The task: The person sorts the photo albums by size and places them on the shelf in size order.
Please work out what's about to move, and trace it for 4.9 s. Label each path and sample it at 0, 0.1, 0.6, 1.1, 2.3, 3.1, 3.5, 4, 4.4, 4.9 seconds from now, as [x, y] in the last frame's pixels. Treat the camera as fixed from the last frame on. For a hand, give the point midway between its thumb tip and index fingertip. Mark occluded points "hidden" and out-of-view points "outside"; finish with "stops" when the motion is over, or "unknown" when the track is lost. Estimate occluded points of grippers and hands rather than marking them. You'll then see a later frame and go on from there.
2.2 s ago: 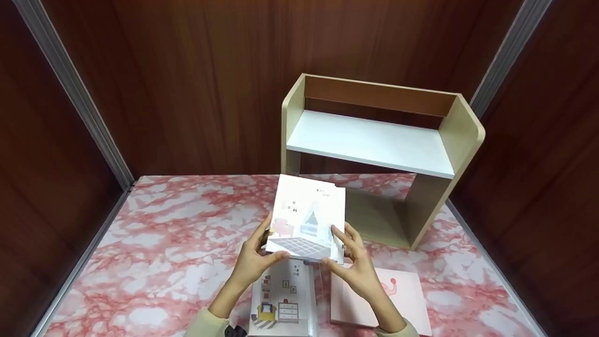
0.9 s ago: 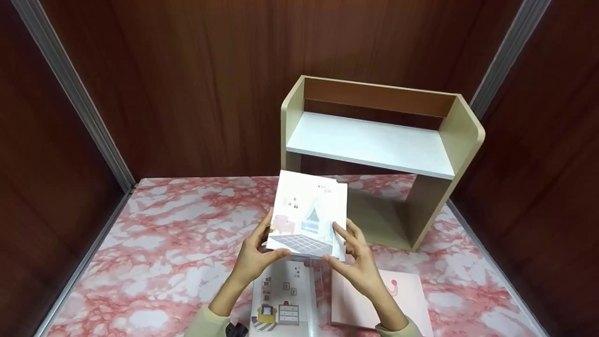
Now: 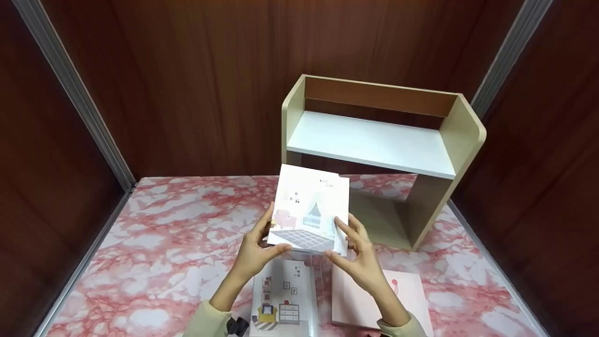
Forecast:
stack of small white photo albums: [310, 210] [309, 209] [311, 207] [312, 204] [314, 196] [315, 193] [316, 190] [316, 187] [316, 184] [316, 182]
left hand: [286, 222] [286, 222] [286, 219] [287, 217] [289, 208] [290, 203] [290, 201] [291, 197] [292, 193] [292, 190]
right hand: [335, 232] [335, 232] [336, 230] [337, 227] [339, 220] [339, 216] [339, 213] [340, 209] [340, 206] [340, 204]

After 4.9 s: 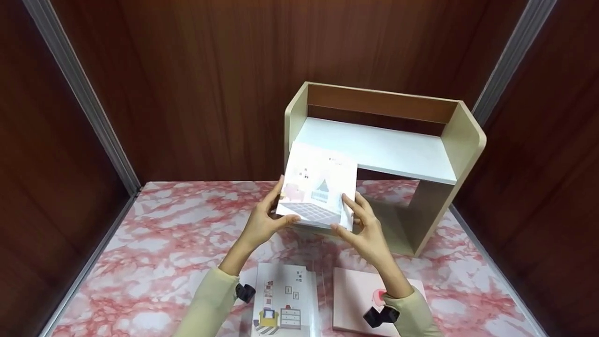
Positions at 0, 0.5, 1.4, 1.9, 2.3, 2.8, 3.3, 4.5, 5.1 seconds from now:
stack of small white photo albums: [318, 186] [319, 183] [319, 179] [319, 177] [320, 177] [320, 175] [321, 174] [321, 169] [322, 168]
left hand: [295, 194] [296, 190] [295, 187] [294, 187] [294, 186] [296, 183] [297, 182] [297, 176] [298, 174]
right hand: [342, 208] [343, 205] [344, 203] [344, 203] [346, 203] [345, 202] [345, 201] [344, 198] [345, 194]

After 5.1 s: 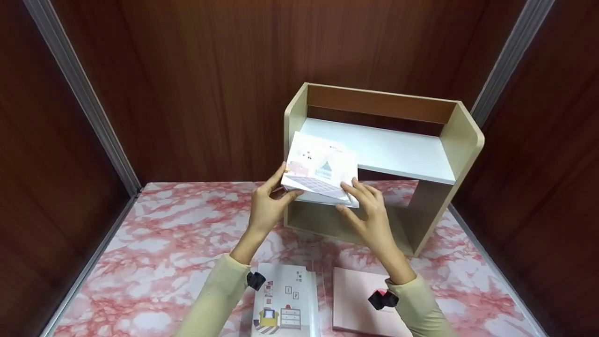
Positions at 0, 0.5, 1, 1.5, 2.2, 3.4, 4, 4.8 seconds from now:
stack of small white photo albums: [321, 168] [321, 167] [320, 165] [321, 163] [321, 162] [321, 158] stops
left hand: [298, 174] [297, 173] [298, 172] [298, 169] [298, 168] [298, 163] [299, 162] [300, 157]
right hand: [345, 193] [344, 193] [344, 190] [344, 187] [344, 186] [344, 181] [344, 178] [345, 173]

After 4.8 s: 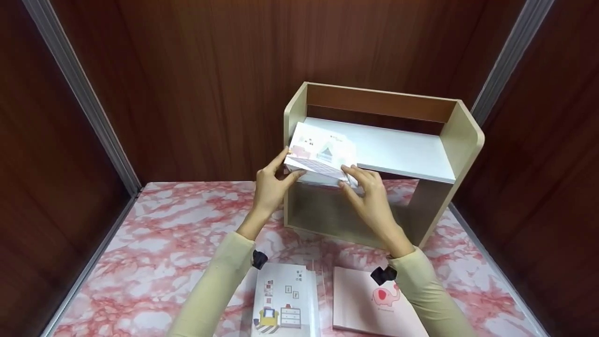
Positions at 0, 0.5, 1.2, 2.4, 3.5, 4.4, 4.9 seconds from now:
right hand: [345, 172] [345, 170] [345, 168] [345, 164] [346, 161] stops

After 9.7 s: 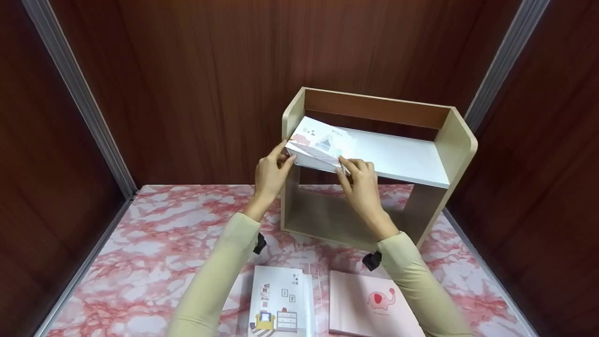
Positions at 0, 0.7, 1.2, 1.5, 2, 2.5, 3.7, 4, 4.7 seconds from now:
left hand: [296, 145] [293, 149] [292, 154] [290, 158] [285, 162] [283, 166] [279, 175] [278, 177] [278, 186]
right hand: [343, 160] [345, 162] [345, 165] [346, 167] [349, 170] [348, 173] [341, 182] [339, 185] [339, 192]

